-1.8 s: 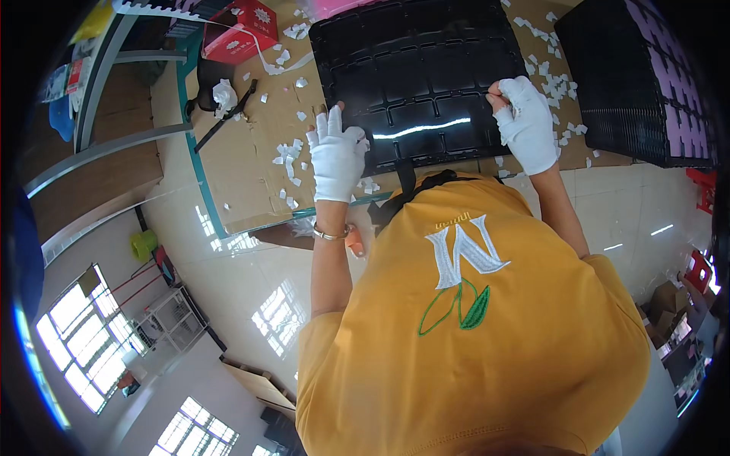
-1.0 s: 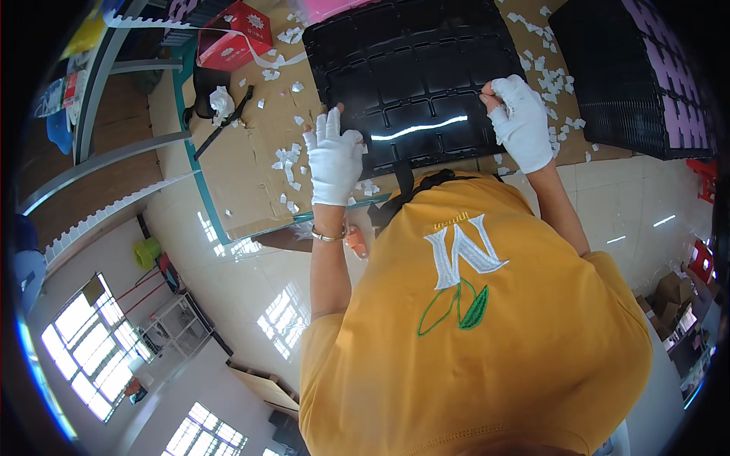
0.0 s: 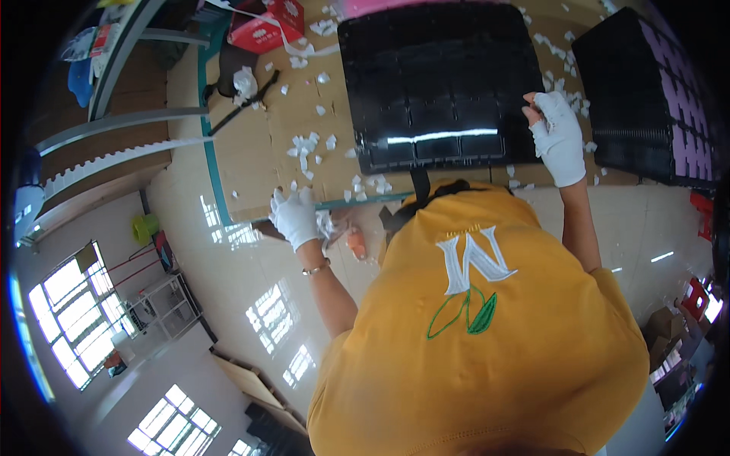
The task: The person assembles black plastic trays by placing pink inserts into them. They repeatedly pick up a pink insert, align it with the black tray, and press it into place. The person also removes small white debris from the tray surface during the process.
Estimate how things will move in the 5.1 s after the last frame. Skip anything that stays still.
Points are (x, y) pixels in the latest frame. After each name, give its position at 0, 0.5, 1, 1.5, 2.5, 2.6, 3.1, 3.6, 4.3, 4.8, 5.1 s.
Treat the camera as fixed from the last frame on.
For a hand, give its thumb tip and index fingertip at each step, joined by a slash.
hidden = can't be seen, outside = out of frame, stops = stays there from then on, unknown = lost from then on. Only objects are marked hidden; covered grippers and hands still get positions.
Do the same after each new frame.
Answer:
pink die-cut insert sheet: hidden outside outside outside outside outside outside (432, 70) (433, 72) (443, 86) (443, 85)
left hand: (298, 197)/(293, 193) (356, 5)/outside (369, 21)/(362, 0) outside outside outside outside (378, 114)/(342, 98) (359, 107)/(336, 88) (365, 113)/(340, 93) (368, 111)/(347, 93)
right hand: (529, 111)/(531, 100) outside outside outside outside outside (541, 13)/outside (534, 123)/(531, 109) (528, 106)/(527, 90) (549, 71)/(552, 58) (498, 31)/(512, 18)

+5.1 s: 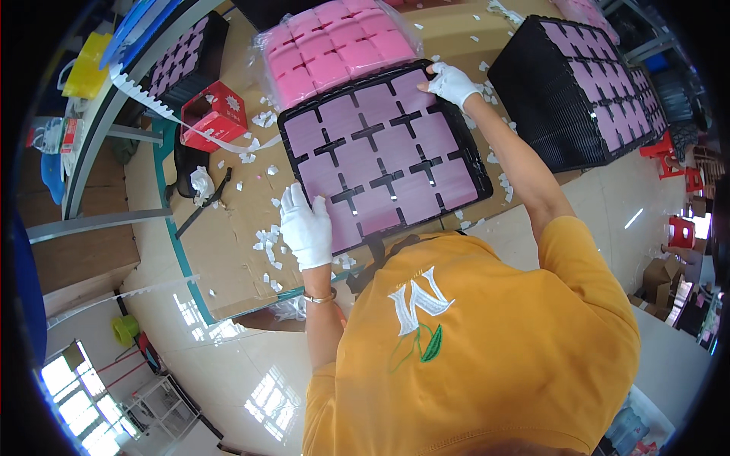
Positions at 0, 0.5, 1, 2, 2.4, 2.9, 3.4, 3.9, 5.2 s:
black plastic tray: (381, 153) (381, 153) (381, 153) (381, 153) (381, 153) (381, 153) (396, 141) (586, 73) (601, 76)
pink die-cut insert sheet: (379, 155) (381, 152) (380, 149) (380, 149) (385, 148) (377, 150) (392, 142) (583, 73) (601, 76)
left hand: (318, 198)/(295, 185) (312, 189)/(295, 176) (323, 219)/(311, 202) (334, 229)/(317, 209) (329, 144)/(316, 123) (285, 189)/(283, 182) (275, 188)/(278, 183) (533, 73)/(522, 67) (295, 203)/(286, 195)
right hand: (417, 87)/(428, 69) (421, 86)/(429, 79) (486, 127)/(475, 115) (471, 164)/(464, 147) (411, 107)/(413, 85) (466, 125)/(465, 121) (483, 114)/(481, 113) (633, 75)/(631, 72) (517, 117)/(511, 101)

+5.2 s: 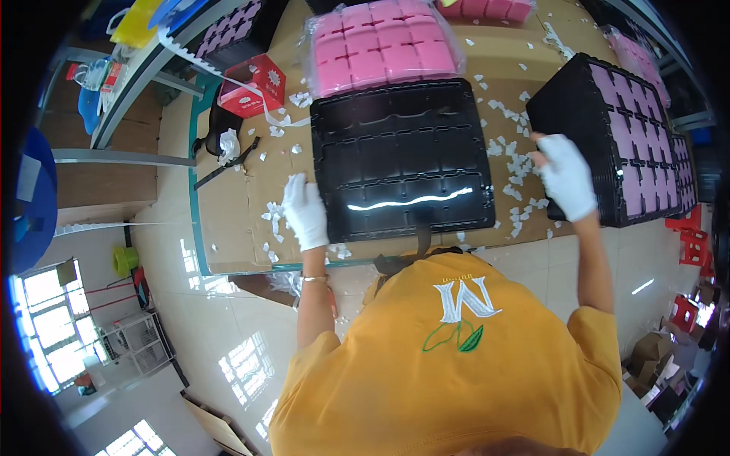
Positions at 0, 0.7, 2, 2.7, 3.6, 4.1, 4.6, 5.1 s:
white sticker strip: (201, 65) (201, 65) (198, 62) (195, 86) (195, 92) (191, 78) hidden hidden
small white sticker: hidden hidden hidden (209, 104) (341, 123) (332, 123) stops
small white sticker: hidden hidden hidden hidden hidden (226, 78) (343, 206) (342, 207)
left hand: (308, 184)/(302, 175) (297, 92)/(299, 82) (236, 80)/(229, 62) (236, 107)/(235, 98) (225, 100)/(233, 94) (229, 94)/(226, 88) (209, 83)/(217, 76) (216, 94)/(219, 91)
right hand: (538, 155)/(537, 138) (419, 111)/(423, 103) (414, 91)/(428, 57) (227, 91)/(236, 90) (349, 110)/(349, 102) (223, 79)/(236, 74) (341, 201)/(345, 199) (301, 144)/(304, 136)

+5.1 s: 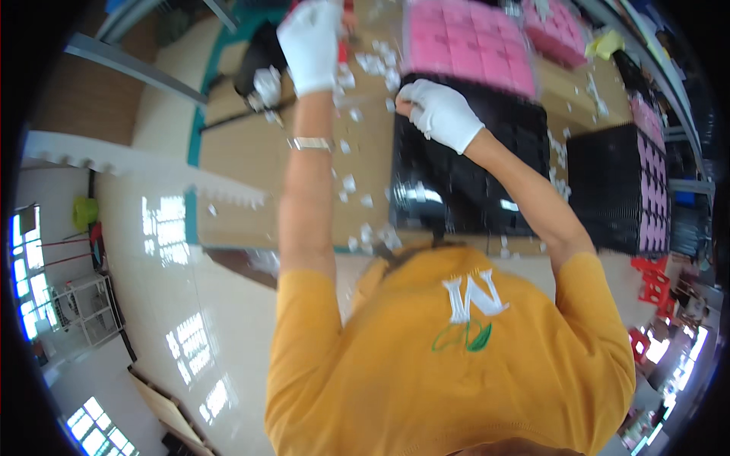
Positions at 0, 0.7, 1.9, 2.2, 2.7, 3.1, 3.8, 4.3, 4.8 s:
small white sticker: hidden hidden hidden hidden outside outside (534, 128) hidden hidden
left hand: (340, 7)/(340, 8) outside (354, 0)/outside outside outside outside outside outside/(377, 2) (368, 2)/outside
right hand: (398, 110)/(400, 102) outside outside outside outside (399, 2)/outside (534, 127)/(530, 128) (477, 44)/(475, 36) outside

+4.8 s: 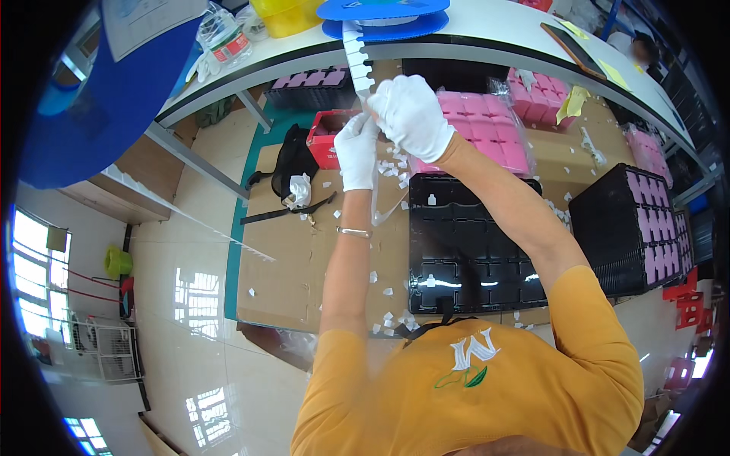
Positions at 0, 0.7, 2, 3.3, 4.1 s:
white sticker strip: (362, 78) (338, 103) (338, 103) (366, 83) (455, 87)
blue plastic reel: (383, 14) (383, 14) (383, 14) (383, 14) (448, 5)
small white sticker: (367, 103) (540, 282) hidden hidden hidden
left hand: (375, 118)/(374, 110) (350, 250)/(343, 238) (334, 134)/(311, 125) (368, 123)/(366, 112) (426, 145)/(425, 134)
right hand: (376, 110)/(380, 104) (545, 277)/(547, 275) (564, 266)/(565, 263) (409, 91)/(393, 77) (494, 3)/outside

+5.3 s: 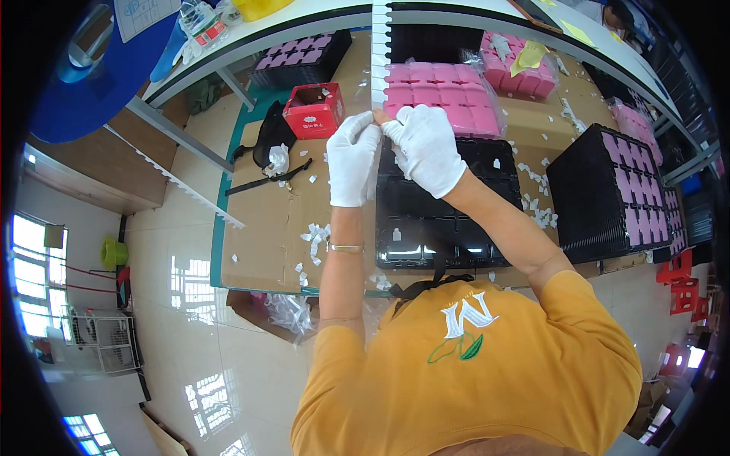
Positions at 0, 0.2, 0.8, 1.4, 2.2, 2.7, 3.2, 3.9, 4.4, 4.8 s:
white sticker strip: (380, 74) (377, 73) (381, 78) (338, 43) stops
left hand: (377, 126)/(378, 115) (371, 127)/(370, 116) (376, 128)/(377, 118) (327, 144)/(313, 131) (459, 212)/(457, 203) (471, 210)/(461, 209) (466, 208)/(459, 208) (294, 244)/(289, 238) (391, 132)/(384, 122) (393, 132)/(381, 120)
right hand: (394, 132)/(380, 112) (393, 124)/(378, 109) (392, 135)/(381, 116) (520, 171)/(512, 146) (502, 261)/(507, 243) (502, 260)/(503, 246) (519, 249)/(522, 232) (526, 181)/(526, 173) (484, 131)/(493, 124) (490, 125)/(495, 121)

